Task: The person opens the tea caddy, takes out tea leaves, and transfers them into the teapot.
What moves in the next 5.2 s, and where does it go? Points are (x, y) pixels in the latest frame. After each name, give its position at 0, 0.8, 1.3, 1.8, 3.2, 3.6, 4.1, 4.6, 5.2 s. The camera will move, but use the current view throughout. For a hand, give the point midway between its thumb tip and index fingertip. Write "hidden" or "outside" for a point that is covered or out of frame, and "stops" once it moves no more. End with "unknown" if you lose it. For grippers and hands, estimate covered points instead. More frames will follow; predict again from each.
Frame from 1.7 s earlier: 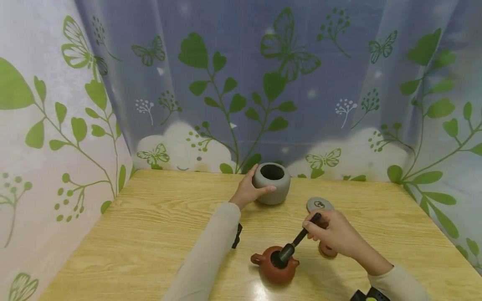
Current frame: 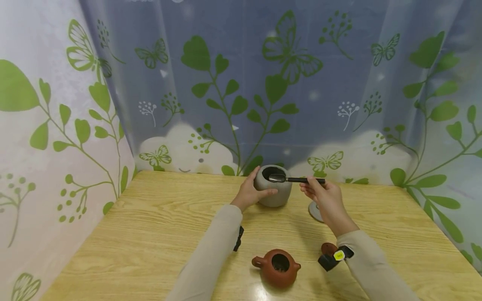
black tea scoop: (297, 180) (286, 173) (290, 172) (289, 173) (289, 176) (292, 174) (294, 175) (299, 192) (304, 236)
right hand: (302, 175) (285, 169) (282, 171) (281, 175) (293, 171) (297, 169) (302, 168) (307, 183) (308, 222)

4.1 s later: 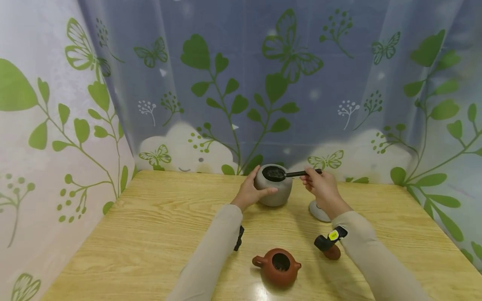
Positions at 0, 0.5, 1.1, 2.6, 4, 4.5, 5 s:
black tea scoop: (294, 174) (299, 191) (304, 235) (297, 244) (317, 224) (316, 228) (319, 229)
right hand: (302, 168) (307, 183) (308, 221) (296, 230) (320, 216) (318, 225) (321, 228)

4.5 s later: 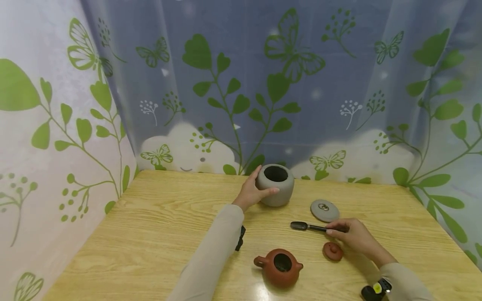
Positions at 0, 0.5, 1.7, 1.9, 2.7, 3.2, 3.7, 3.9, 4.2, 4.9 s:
red clay teapot lid: (332, 252) (332, 252) (332, 252) (332, 252) (332, 252) (332, 252) (331, 252) (327, 250) (312, 249) (283, 262)
right hand: (320, 226) (323, 228) (325, 228) (324, 232) (323, 244) (324, 245) (323, 245) (318, 243) (306, 242) (276, 256)

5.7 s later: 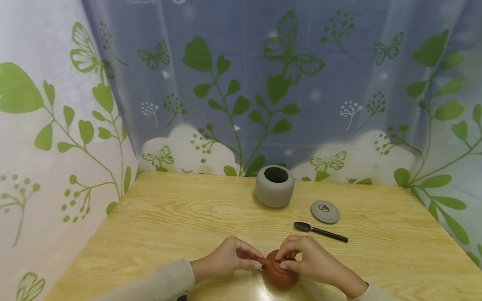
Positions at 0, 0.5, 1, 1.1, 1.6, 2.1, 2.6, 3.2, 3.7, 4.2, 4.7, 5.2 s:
gray tea caddy lid: (325, 212) (325, 212) (325, 212) (325, 212) (325, 212) (325, 212) (324, 211) (324, 211) (323, 211) (321, 207) (309, 190) (290, 175)
left hand: (262, 257) (260, 248) (251, 209) (250, 202) (249, 180) (258, 179) (266, 178) stops
right hand: (275, 258) (278, 252) (300, 217) (305, 212) (322, 201) (321, 204) (321, 207) (321, 207) (321, 208) (318, 203) (307, 186) (289, 172)

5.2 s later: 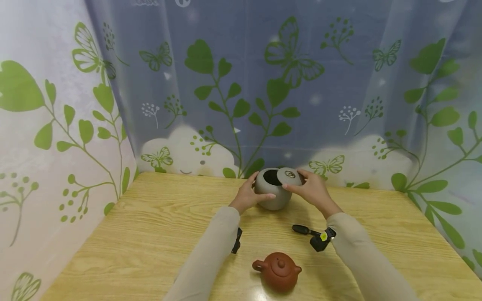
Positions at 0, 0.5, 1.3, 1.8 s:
gray tea caddy lid: (290, 177) (273, 174) stops
right hand: (288, 175) (275, 172) stops

